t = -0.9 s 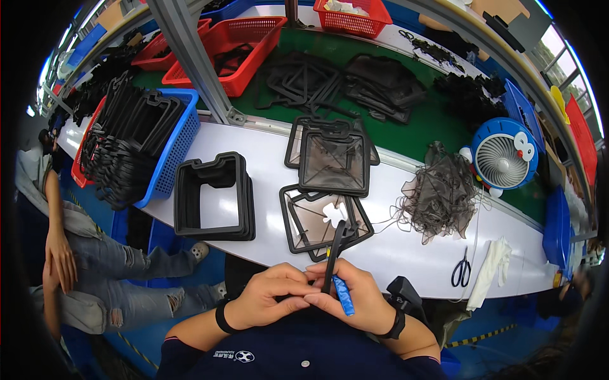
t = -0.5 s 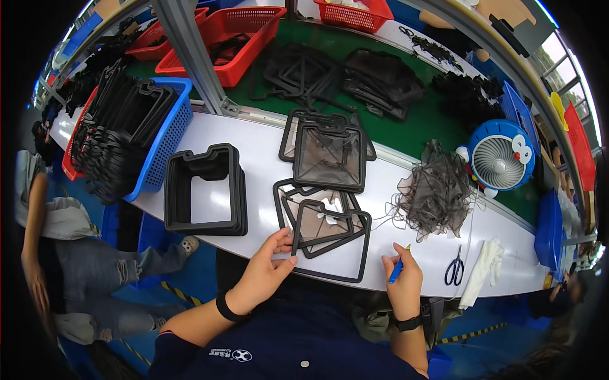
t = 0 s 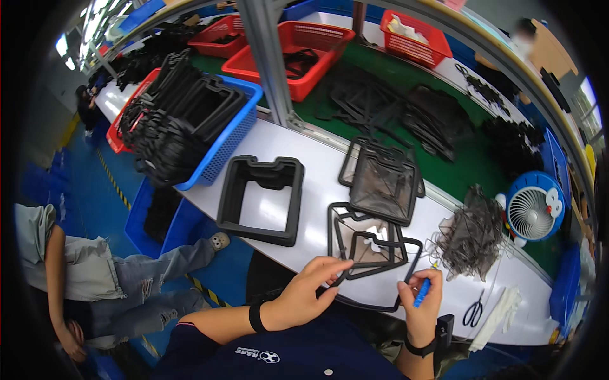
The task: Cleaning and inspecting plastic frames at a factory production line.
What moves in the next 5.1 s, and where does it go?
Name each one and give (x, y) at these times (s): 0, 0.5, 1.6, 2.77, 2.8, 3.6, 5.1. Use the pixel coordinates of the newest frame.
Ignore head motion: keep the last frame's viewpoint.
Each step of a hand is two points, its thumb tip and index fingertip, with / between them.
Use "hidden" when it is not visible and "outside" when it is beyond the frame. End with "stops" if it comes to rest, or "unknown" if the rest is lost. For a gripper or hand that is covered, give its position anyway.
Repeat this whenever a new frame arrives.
blue craft knife: (422, 290) (329, 211) (369, 303) (360, 300) (375, 292) (400, 273) (383, 333)
black plastic frame: (378, 271) (263, 196) stops
black plastic frame: (363, 238) hidden (361, 248) (362, 250) (362, 248) (343, 259) (336, 270)
gray mesh sheet: (361, 239) hidden (360, 249) (361, 251) (361, 250) (340, 260) (340, 286)
left hand: (336, 292)/(351, 263) (227, 218)/(229, 199) (329, 273)/(338, 266) (330, 275)/(339, 267) (330, 276)/(339, 269) (360, 308)/(356, 294) (321, 311)/(331, 301)
right hand: (400, 284)/(417, 275) (302, 211)/(317, 198) (350, 293)/(355, 266) (363, 278)/(364, 273) (375, 272)/(375, 266) (396, 268)/(401, 266) (351, 325)/(360, 319)

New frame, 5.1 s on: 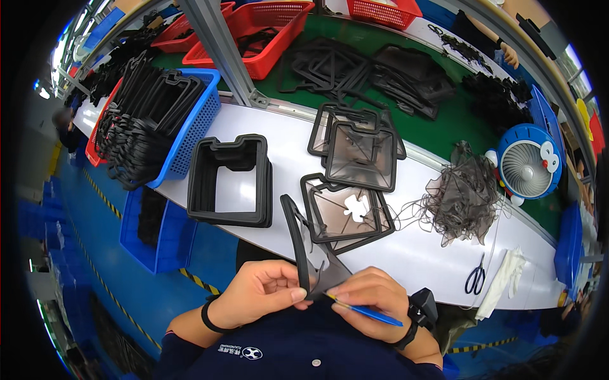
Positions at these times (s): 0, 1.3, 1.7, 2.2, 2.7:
blue craft knife: (369, 313) (346, 281) (336, 302) (497, 195) (512, 195)
black plastic frame: (306, 247) (351, 228) (353, 231) (342, 243) (304, 246)
gray mesh sheet: (322, 263) (353, 231) (355, 234) (452, 203) (468, 203)
left hand: (299, 293)/(310, 281) (314, 258)/(324, 252) (317, 260)/(322, 257) (283, 264)/(286, 261) (260, 262)/(263, 259)
right hand: (334, 306)/(341, 300) (328, 274)/(333, 267) (330, 280)/(329, 268) (490, 189)/(492, 190) (506, 186)/(510, 189)

